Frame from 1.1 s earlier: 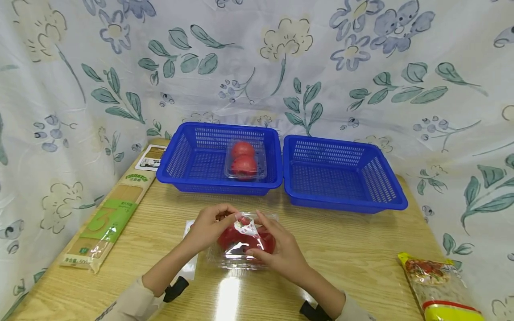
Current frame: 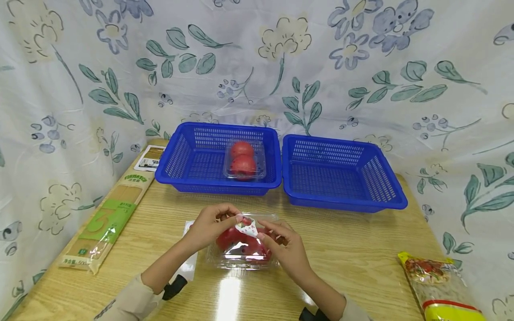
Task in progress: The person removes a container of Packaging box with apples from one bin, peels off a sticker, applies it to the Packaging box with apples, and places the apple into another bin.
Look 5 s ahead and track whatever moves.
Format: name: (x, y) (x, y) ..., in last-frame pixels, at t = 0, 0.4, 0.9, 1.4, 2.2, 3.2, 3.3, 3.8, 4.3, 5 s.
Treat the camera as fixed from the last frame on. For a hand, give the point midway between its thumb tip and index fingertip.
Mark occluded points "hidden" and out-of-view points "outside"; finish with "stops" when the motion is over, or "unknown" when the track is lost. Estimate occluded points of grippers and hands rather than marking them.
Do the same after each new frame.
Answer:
left hand: (237, 220) (239, 219) (242, 222) (242, 224) (241, 225) (242, 223) (242, 222) (242, 218) (239, 223) (240, 235)
right hand: (254, 230) (247, 236) (247, 239) (246, 242) (244, 239) (249, 241) (250, 240) (249, 239) (251, 240) (247, 233)

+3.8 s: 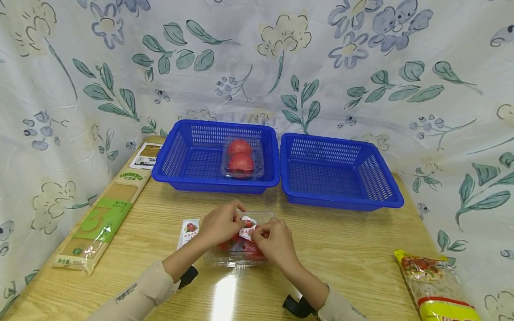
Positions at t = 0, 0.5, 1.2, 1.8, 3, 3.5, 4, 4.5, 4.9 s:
left hand: (241, 217) (237, 222) (239, 234) (240, 235) (236, 231) (235, 228) (234, 226) (210, 219) (208, 228)
right hand: (248, 238) (250, 239) (245, 232) (244, 236) (250, 238) (251, 255) (251, 261) (267, 230) (265, 231)

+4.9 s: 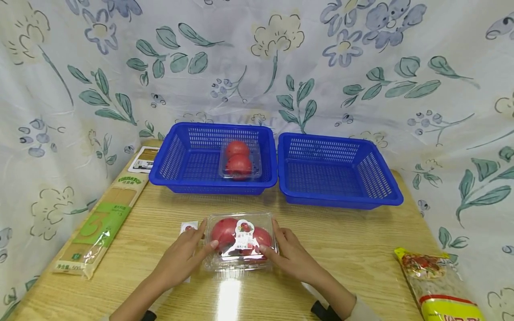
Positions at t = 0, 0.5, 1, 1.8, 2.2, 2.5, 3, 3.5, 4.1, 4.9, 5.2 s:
clear plastic box of two apples: (241, 240) (241, 241) (243, 239) (244, 237) (254, 231) (272, 208) (308, 169) (318, 157) (315, 162) (310, 168) (309, 170)
white and red fruit sticker: (244, 235) (244, 235) (244, 234) (247, 232) (256, 226) (278, 202) (313, 162) (322, 148) (318, 151) (312, 154) (312, 157)
left hand: (205, 231) (212, 238) (214, 232) (215, 222) (224, 213) (234, 197) (256, 195) (282, 189) (286, 185) stops
right hand: (262, 232) (261, 234) (266, 232) (271, 227) (278, 222) (299, 206) (331, 172) (337, 159) (332, 161) (323, 165) (323, 166)

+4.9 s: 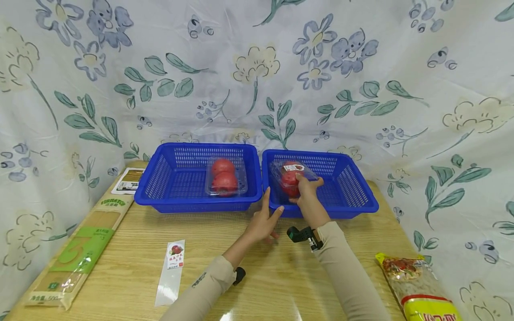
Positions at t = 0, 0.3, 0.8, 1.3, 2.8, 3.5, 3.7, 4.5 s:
left hand: (271, 196) (271, 197) (271, 197) (270, 197) (144, 183) (139, 187) stops
right hand: (305, 177) (304, 178) (295, 179) (293, 178) (235, 175) (233, 177) (231, 178) (220, 176)

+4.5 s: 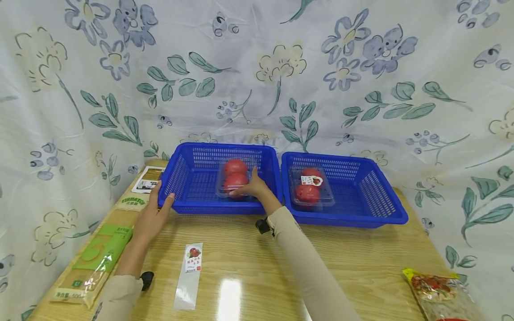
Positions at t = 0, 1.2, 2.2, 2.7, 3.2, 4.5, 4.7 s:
clear plastic box of two apples: (236, 178) (199, 180) (199, 179) (201, 174) (205, 172) (256, 236) (258, 261)
left hand: (159, 187) (159, 187) (159, 187) (158, 188) (159, 188) (189, 199) (209, 220)
right hand: (239, 178) (206, 183) (205, 176) (208, 172) (215, 170) (276, 228) (279, 248)

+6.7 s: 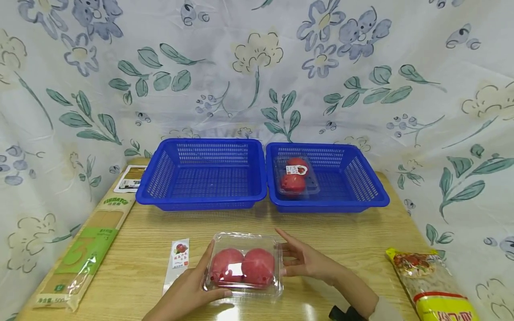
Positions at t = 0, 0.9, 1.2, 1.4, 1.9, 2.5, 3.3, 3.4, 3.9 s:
white sticker backing strip: (176, 266) (176, 266) (176, 266) (176, 266) (174, 272) (182, 271) (220, 282) (233, 289) (252, 282)
left hand: (217, 263) (194, 260) (173, 238) (177, 242) (174, 248) (172, 254) (215, 244) (227, 248) (246, 254)
right hand: (272, 248) (267, 266) (267, 267) (267, 268) (267, 269) (269, 270) (247, 268) (238, 277) (238, 285)

